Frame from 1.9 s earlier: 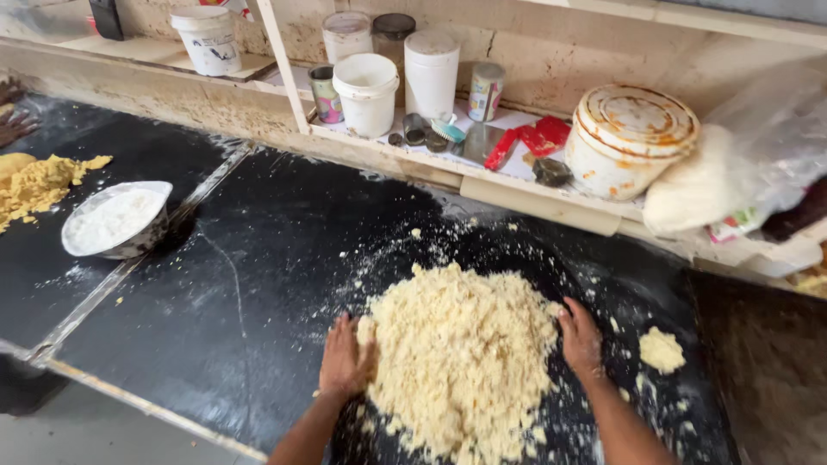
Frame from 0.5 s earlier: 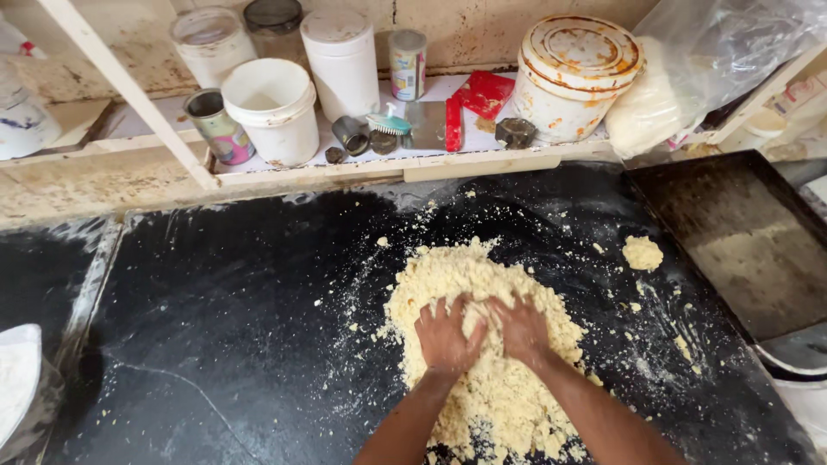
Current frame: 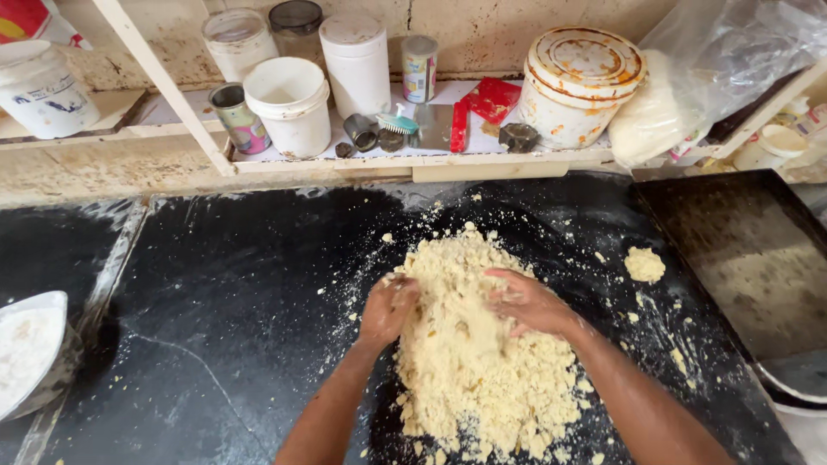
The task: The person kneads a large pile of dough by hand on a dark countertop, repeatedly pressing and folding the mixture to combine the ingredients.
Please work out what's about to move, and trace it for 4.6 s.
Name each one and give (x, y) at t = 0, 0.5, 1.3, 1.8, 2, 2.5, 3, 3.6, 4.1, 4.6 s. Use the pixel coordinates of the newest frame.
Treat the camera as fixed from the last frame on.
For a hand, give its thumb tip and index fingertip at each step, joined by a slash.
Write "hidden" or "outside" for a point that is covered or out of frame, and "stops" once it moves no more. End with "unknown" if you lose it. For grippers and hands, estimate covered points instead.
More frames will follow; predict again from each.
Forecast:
large pile of crumbly pale yellow dough: (478, 346) (475, 305) (484, 341) (483, 360) (480, 354) (480, 368) (475, 339) (472, 338) (470, 328) (470, 336)
left hand: (413, 290)/(412, 287) (437, 237)/(429, 224) (508, 346)/(486, 311) (512, 320)/(486, 304) (494, 288)/(463, 294) (413, 330)/(390, 306) (498, 375)/(466, 335) (450, 284)/(446, 278) (415, 270)/(392, 251) (444, 234)/(441, 238)
right hand: (497, 310)/(502, 275) (504, 242)/(497, 221) (473, 401)/(500, 309) (521, 359)/(507, 314) (510, 311)/(514, 305) (542, 400)/(568, 353) (463, 404)/(478, 356) (486, 345)/(489, 291) (526, 291)/(537, 262) (469, 235)/(459, 231)

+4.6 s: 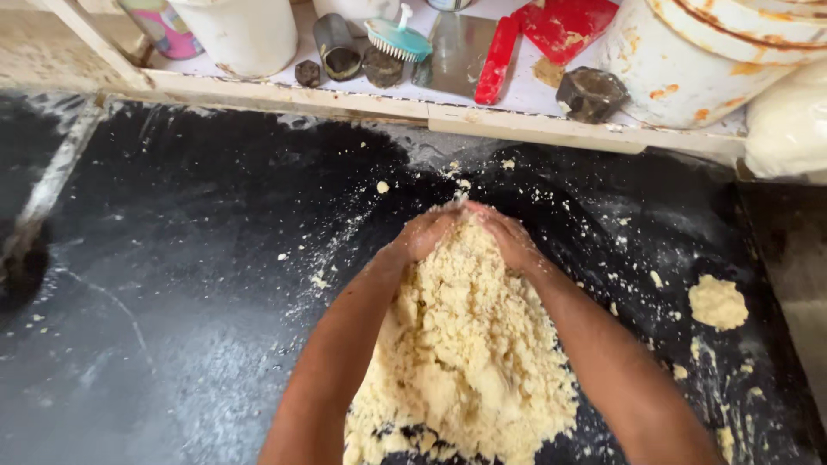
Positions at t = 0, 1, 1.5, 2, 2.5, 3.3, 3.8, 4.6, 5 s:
large pile of crumbly pale yellow dough: (463, 346) (453, 360) (455, 367) (458, 373) (469, 359) (467, 364) (469, 349) stops
left hand: (453, 215)/(451, 216) (481, 357)/(461, 320) (456, 337)/(449, 315) (437, 418)/(433, 380) (405, 347)/(383, 316) (487, 451)/(444, 372) (468, 332)/(441, 313) (347, 291)/(300, 273) (421, 229)/(431, 213)
right hand: (485, 222)/(475, 211) (461, 389)/(473, 324) (463, 380)/(477, 311) (495, 443)/(470, 394) (557, 380)/(582, 353) outside/(500, 425) (497, 369)/(503, 334) (583, 379)/(612, 344) (540, 273)/(540, 244)

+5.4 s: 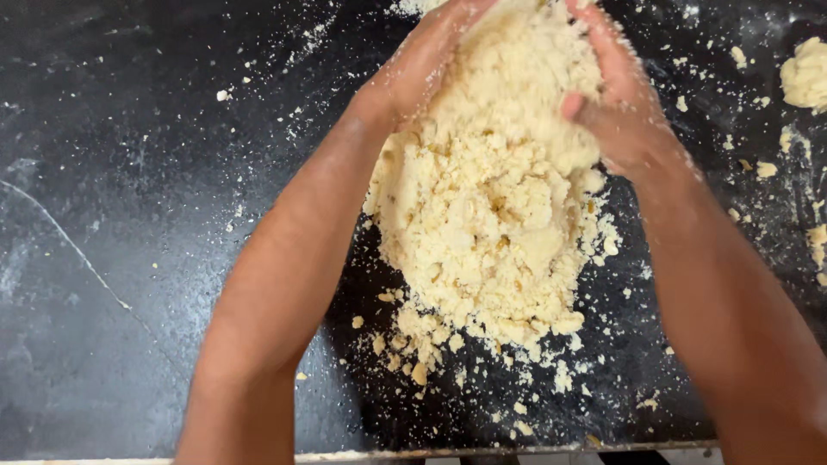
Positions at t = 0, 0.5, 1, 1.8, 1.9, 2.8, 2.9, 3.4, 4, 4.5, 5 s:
large pile of crumbly pale yellow dough: (488, 181) (486, 208) (485, 218) (482, 212) (477, 210) (480, 211) (479, 210) (466, 216) (468, 229) (466, 195) (469, 219)
left hand: outside (518, 305)/(509, 205) (463, 189)/(492, 171) (410, 113)/(393, 70) (413, 101)/(407, 76) (511, 328)/(513, 237) (510, 322)/(500, 231) (517, 224)/(486, 184) (486, 239)/(466, 193) (375, 47)/(340, 5) (445, 74)/(452, 87)
right hand: (569, 108)/(579, 10) (483, 336)/(522, 220) (507, 228)/(524, 174) (597, 129)/(605, 98) (566, 116)/(565, 84) (475, 346)/(508, 239) (466, 335)/(500, 228) (489, 268)/(499, 193) (516, 243)/(519, 182) (513, 84)/(542, 24) (483, 77)/(474, 65)

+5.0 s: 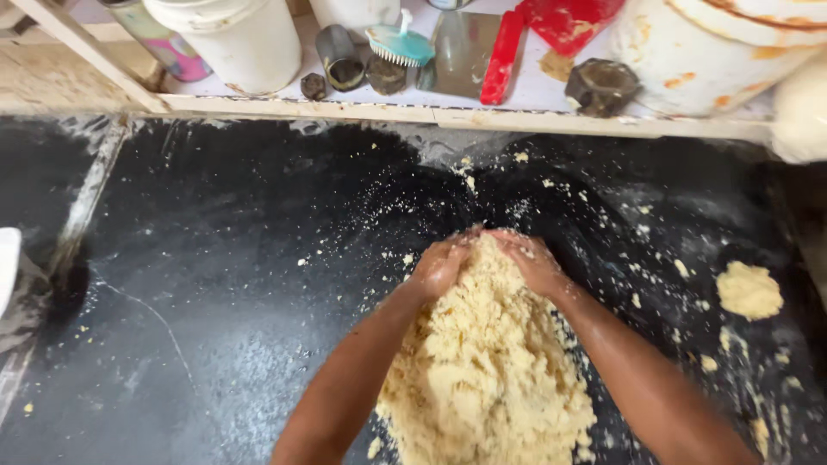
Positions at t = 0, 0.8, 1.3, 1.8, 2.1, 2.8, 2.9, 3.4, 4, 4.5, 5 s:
large pile of crumbly pale yellow dough: (483, 362) (470, 384) (478, 358) (485, 373) (484, 334) (486, 345) (488, 346) (485, 338) (470, 361) (472, 377) (471, 368)
left hand: (465, 242)/(471, 247) (521, 432)/(490, 349) (515, 289)/(497, 260) outside/(476, 401) (521, 383)/(491, 325) (462, 415)/(462, 377) (429, 387)/(425, 354) (452, 214)/(450, 189) (501, 271)/(499, 245) (511, 441)/(476, 346) (496, 280)/(471, 261)
right hand: (496, 244)/(490, 230) (461, 419)/(504, 345) (518, 318)/(532, 289) outside/(489, 436) (524, 389)/(504, 340) (530, 433)/(519, 397) (578, 410)/(578, 386) (541, 253)/(544, 217) (472, 333)/(507, 252) (449, 444)/(480, 349) (511, 317)/(513, 284)

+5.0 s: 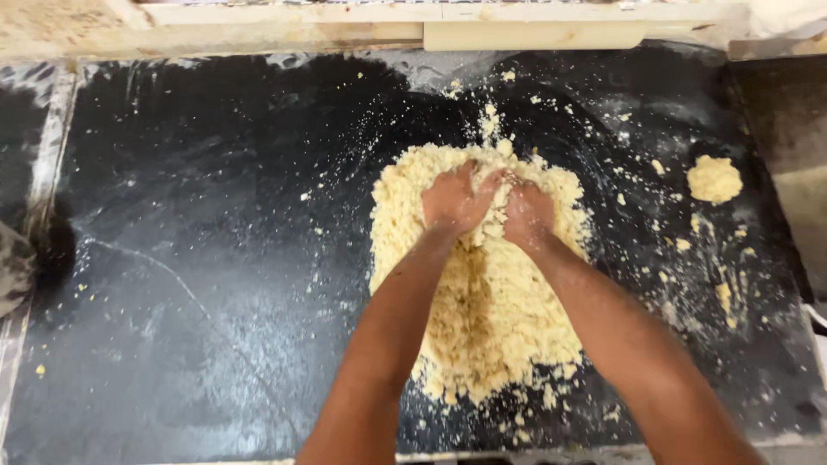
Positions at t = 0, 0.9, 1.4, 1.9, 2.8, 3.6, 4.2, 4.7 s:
large pile of crumbly pale yellow dough: (478, 269) (477, 240) (475, 250) (472, 240) (474, 258) (474, 260) (474, 246) (472, 227)
left hand: (502, 176)/(474, 165) (517, 198)/(493, 184) (485, 254)/(480, 222) (418, 133)/(402, 107) (523, 310)/(498, 234) (508, 210)/(498, 196) (512, 307)/(494, 239) (504, 161)/(478, 145)
right hand: (511, 221)/(511, 190) (534, 228)/(521, 190) (521, 292)/(506, 248) (532, 169)/(544, 128) (471, 336)/(508, 244) (507, 238)/(526, 206) (458, 303)/(473, 255) (517, 207)/(519, 156)

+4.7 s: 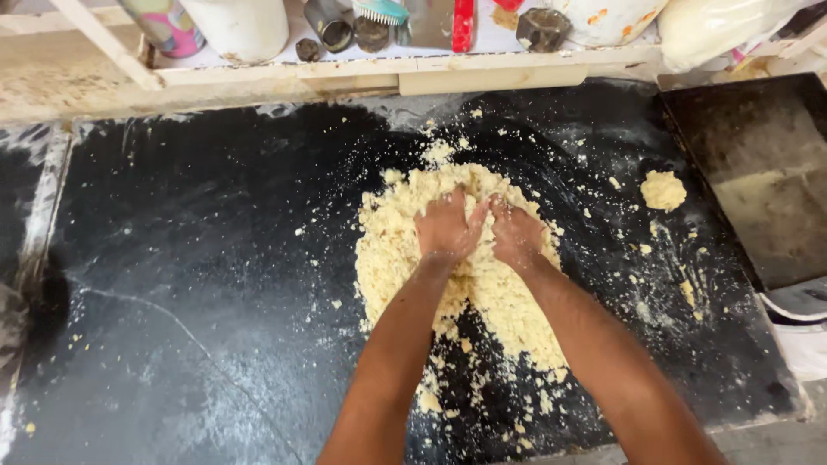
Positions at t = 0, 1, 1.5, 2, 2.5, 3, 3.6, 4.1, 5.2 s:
large pile of crumbly pale yellow dough: (463, 265) (464, 260) (453, 264) (462, 256) (463, 252) (469, 264) (476, 283) (467, 276) (469, 273)
left hand: (487, 201)/(460, 190) (450, 254)/(416, 239) (401, 311)/(366, 283) (369, 220)/(333, 204) (427, 150)/(422, 126) (457, 181)/(445, 167) (508, 290)/(479, 280) (509, 172)/(476, 184) (546, 224)/(519, 209)
right hand: (501, 243)/(497, 197) (494, 302)/(525, 257) (419, 326)/(444, 278) (543, 240)/(559, 208) (475, 153)/(475, 123) (466, 258)/(455, 180) (495, 343)/(491, 268) (502, 213)/(495, 178) (544, 263)/(516, 221)

